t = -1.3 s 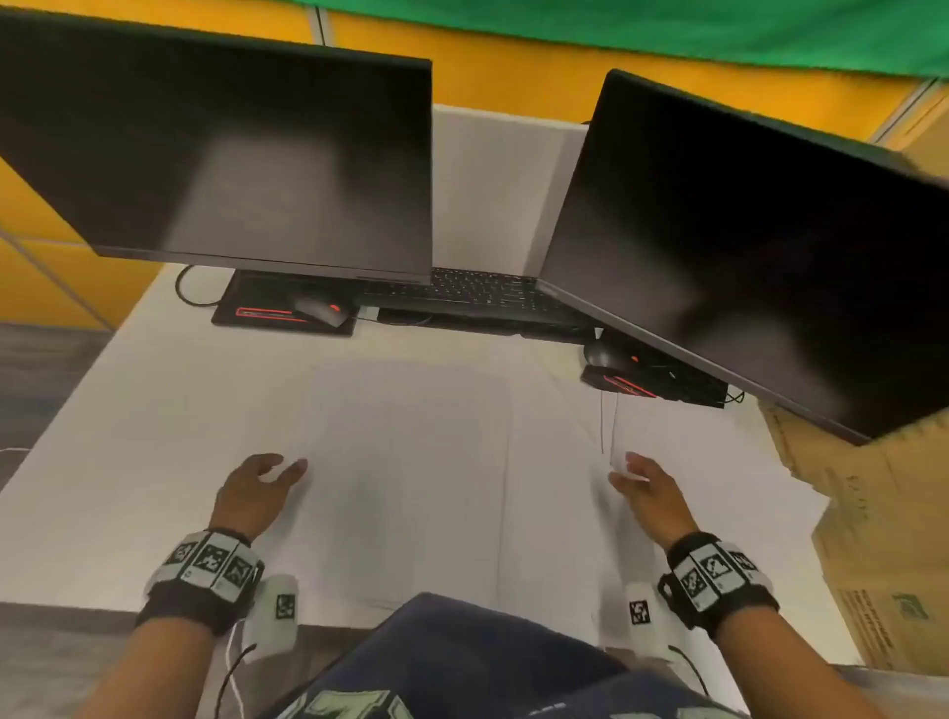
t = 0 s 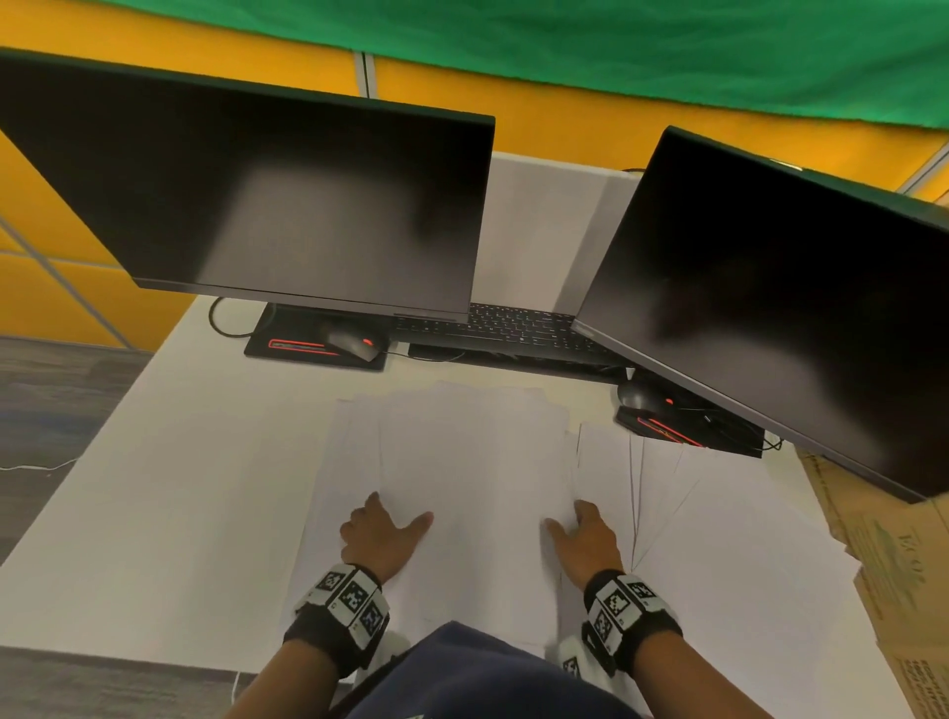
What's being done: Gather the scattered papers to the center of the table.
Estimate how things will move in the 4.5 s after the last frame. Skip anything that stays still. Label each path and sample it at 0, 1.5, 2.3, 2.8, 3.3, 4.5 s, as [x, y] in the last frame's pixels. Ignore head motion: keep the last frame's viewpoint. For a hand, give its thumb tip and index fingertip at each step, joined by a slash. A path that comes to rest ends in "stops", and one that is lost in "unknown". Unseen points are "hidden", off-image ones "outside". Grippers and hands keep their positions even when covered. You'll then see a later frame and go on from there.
stack of white paper sheets: [482, 519] [561, 545] [600, 542] [564, 475] [480, 527] [545, 540]
left hand: [430, 512]/[369, 493] [443, 535]/[427, 528] [444, 538]/[425, 531] [393, 467]/[434, 509] [450, 539]/[430, 523] [435, 544]/[421, 525]
right hand: [550, 519]/[580, 502] [754, 627]/[829, 657] [784, 568]/[781, 548] [634, 502]/[625, 474] [528, 550]/[561, 519] [765, 586]/[774, 585]

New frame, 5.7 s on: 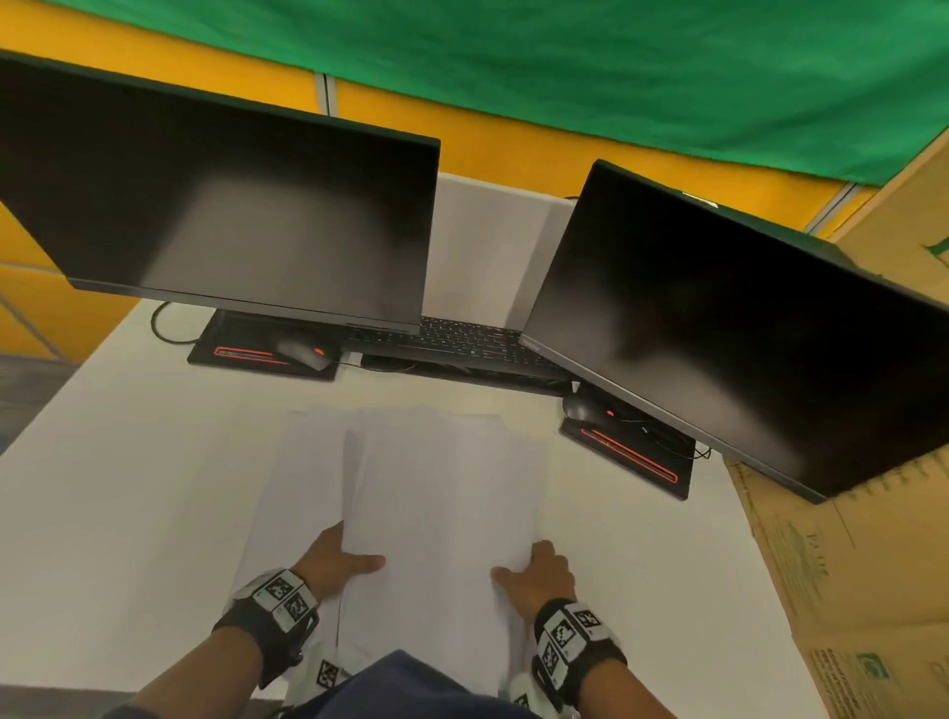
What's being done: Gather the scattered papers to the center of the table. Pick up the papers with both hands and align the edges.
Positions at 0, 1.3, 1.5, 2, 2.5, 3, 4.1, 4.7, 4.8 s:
stack of white paper sheets: [434, 534] [516, 550] [539, 555] [491, 487] [593, 557] [569, 558] [468, 434] [439, 452] [447, 444]
left hand: [395, 568]/[380, 535] [395, 528]/[322, 510] [434, 553]/[376, 522] [443, 442]/[435, 395] [561, 580]/[523, 530] [510, 532]/[472, 502] [417, 425]/[385, 364] [292, 379]/[368, 392] [309, 380]/[381, 377]
right hand: [492, 565]/[531, 549] [642, 619]/[652, 624] [629, 614]/[645, 625] [610, 608]/[620, 613] [678, 598]/[644, 607] [619, 600]/[623, 575] [541, 452]/[544, 434] [511, 465]/[534, 430] [504, 456]/[531, 424]

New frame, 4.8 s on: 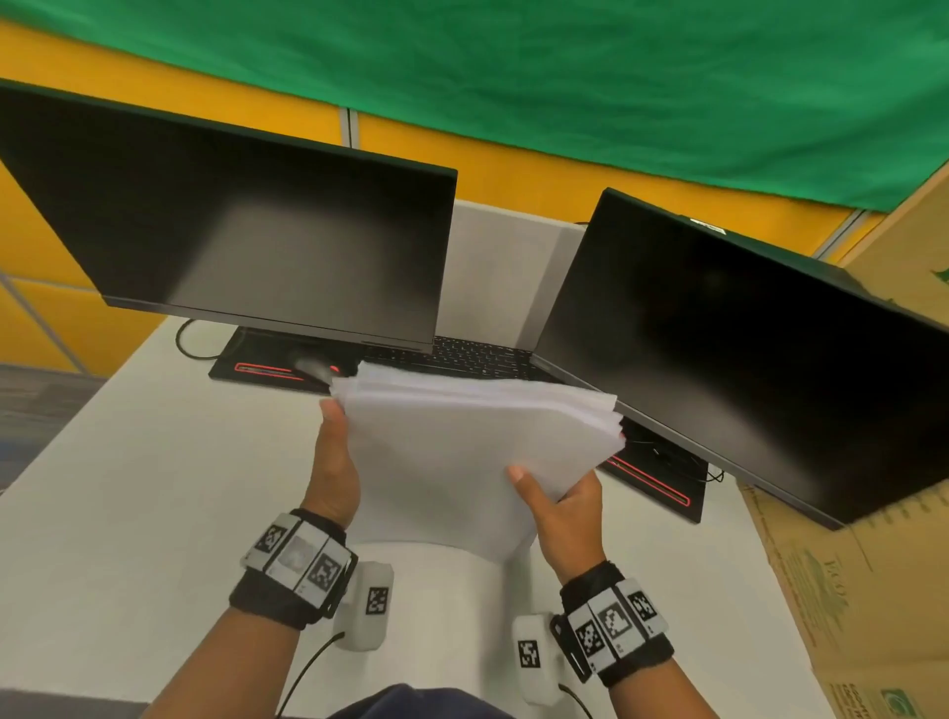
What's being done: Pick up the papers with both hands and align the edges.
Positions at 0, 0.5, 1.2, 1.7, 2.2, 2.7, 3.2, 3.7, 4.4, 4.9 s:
stack of white paper sheets: [460, 460] [453, 462] [467, 461] [465, 479] [464, 473] [469, 461] [467, 462] [474, 470] [477, 465] [486, 456]
left hand: [330, 394]/[397, 393] [335, 419]/[375, 398] [348, 413]/[396, 448] [358, 436]/[393, 443] [343, 405]/[400, 426] [355, 380]/[400, 385] [357, 378]/[392, 373] [406, 403]/[400, 381] [442, 461]/[400, 373] [417, 387]/[422, 375]
right hand: [515, 472]/[541, 441] [515, 487]/[526, 461] [534, 481]/[544, 452] [529, 495]/[539, 458] [540, 483]/[547, 447] [535, 477]/[555, 435] [563, 466]/[586, 431] [556, 459]/[591, 426] [555, 470]/[578, 439] [584, 443]/[603, 415]

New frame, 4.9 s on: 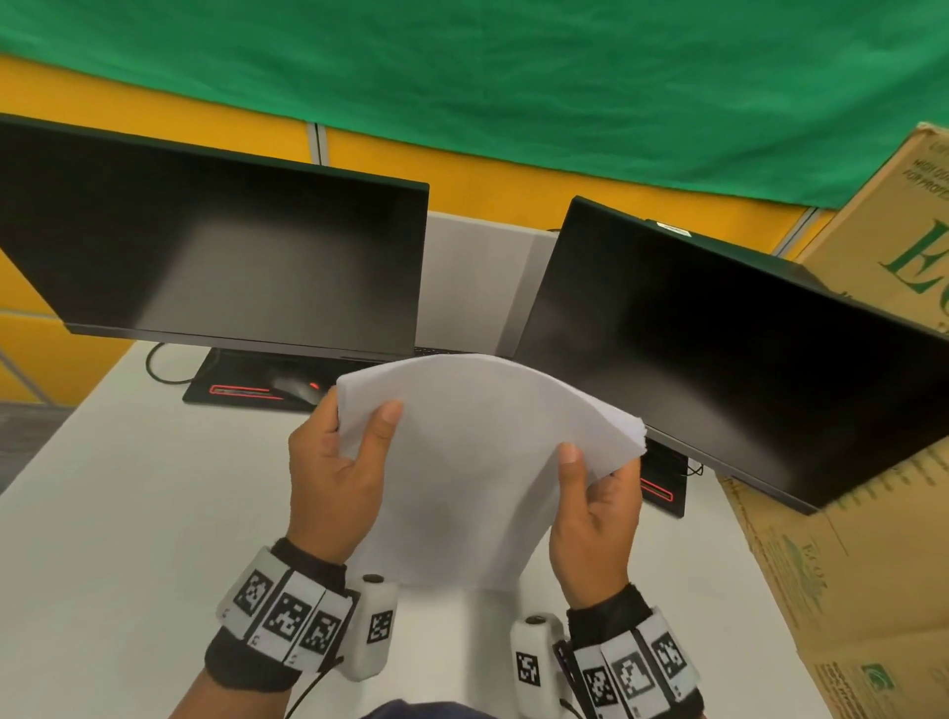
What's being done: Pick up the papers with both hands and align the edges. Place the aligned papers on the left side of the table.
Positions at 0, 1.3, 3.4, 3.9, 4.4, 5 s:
stack of white paper sheets: [472, 467] [457, 482] [462, 458] [469, 485] [445, 487] [446, 498]
left hand: [399, 403]/[403, 391] [358, 415]/[376, 423] unknown
right hand: [567, 448]/[584, 420] [562, 422]/[548, 439] [279, 513]/[321, 366] [269, 525]/[296, 378] [369, 479]/[432, 350] [559, 465]/[562, 465]

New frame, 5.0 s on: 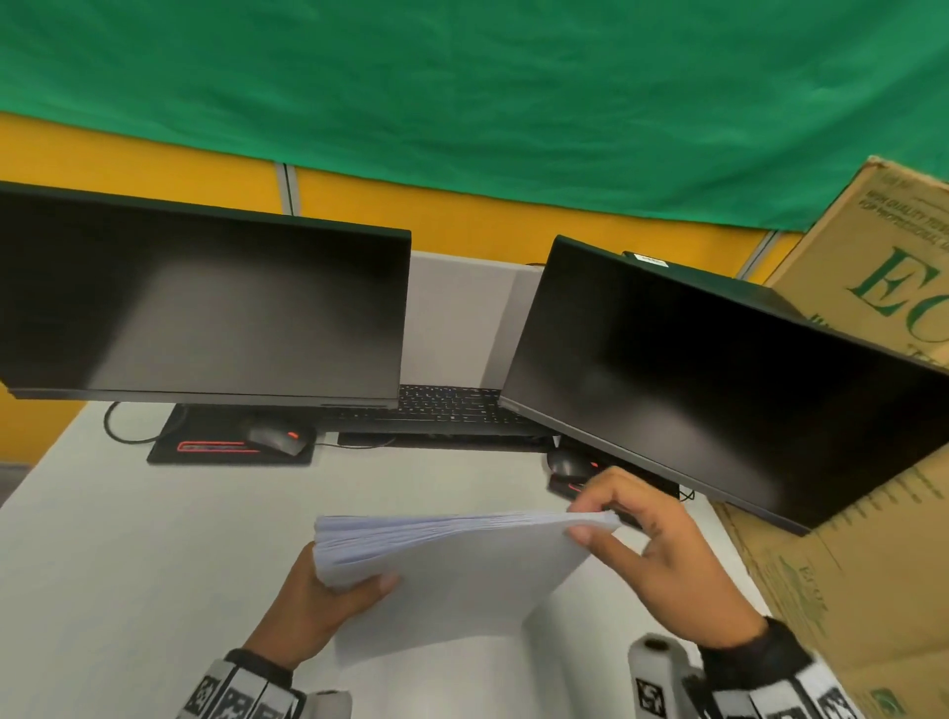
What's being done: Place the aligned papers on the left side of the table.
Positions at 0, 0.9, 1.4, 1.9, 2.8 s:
stack of white paper sheets: [452, 575] [464, 525] [460, 522] [454, 524] [65, 610]
left hand: [401, 604]/[398, 540] [412, 542]/[398, 533] [384, 539]/[373, 519] [355, 548]/[363, 539] outside
right hand: [569, 528]/[573, 528] [523, 552]/[534, 509] [526, 551]/[527, 530] [536, 548]/[531, 551] [164, 600]/[165, 597]

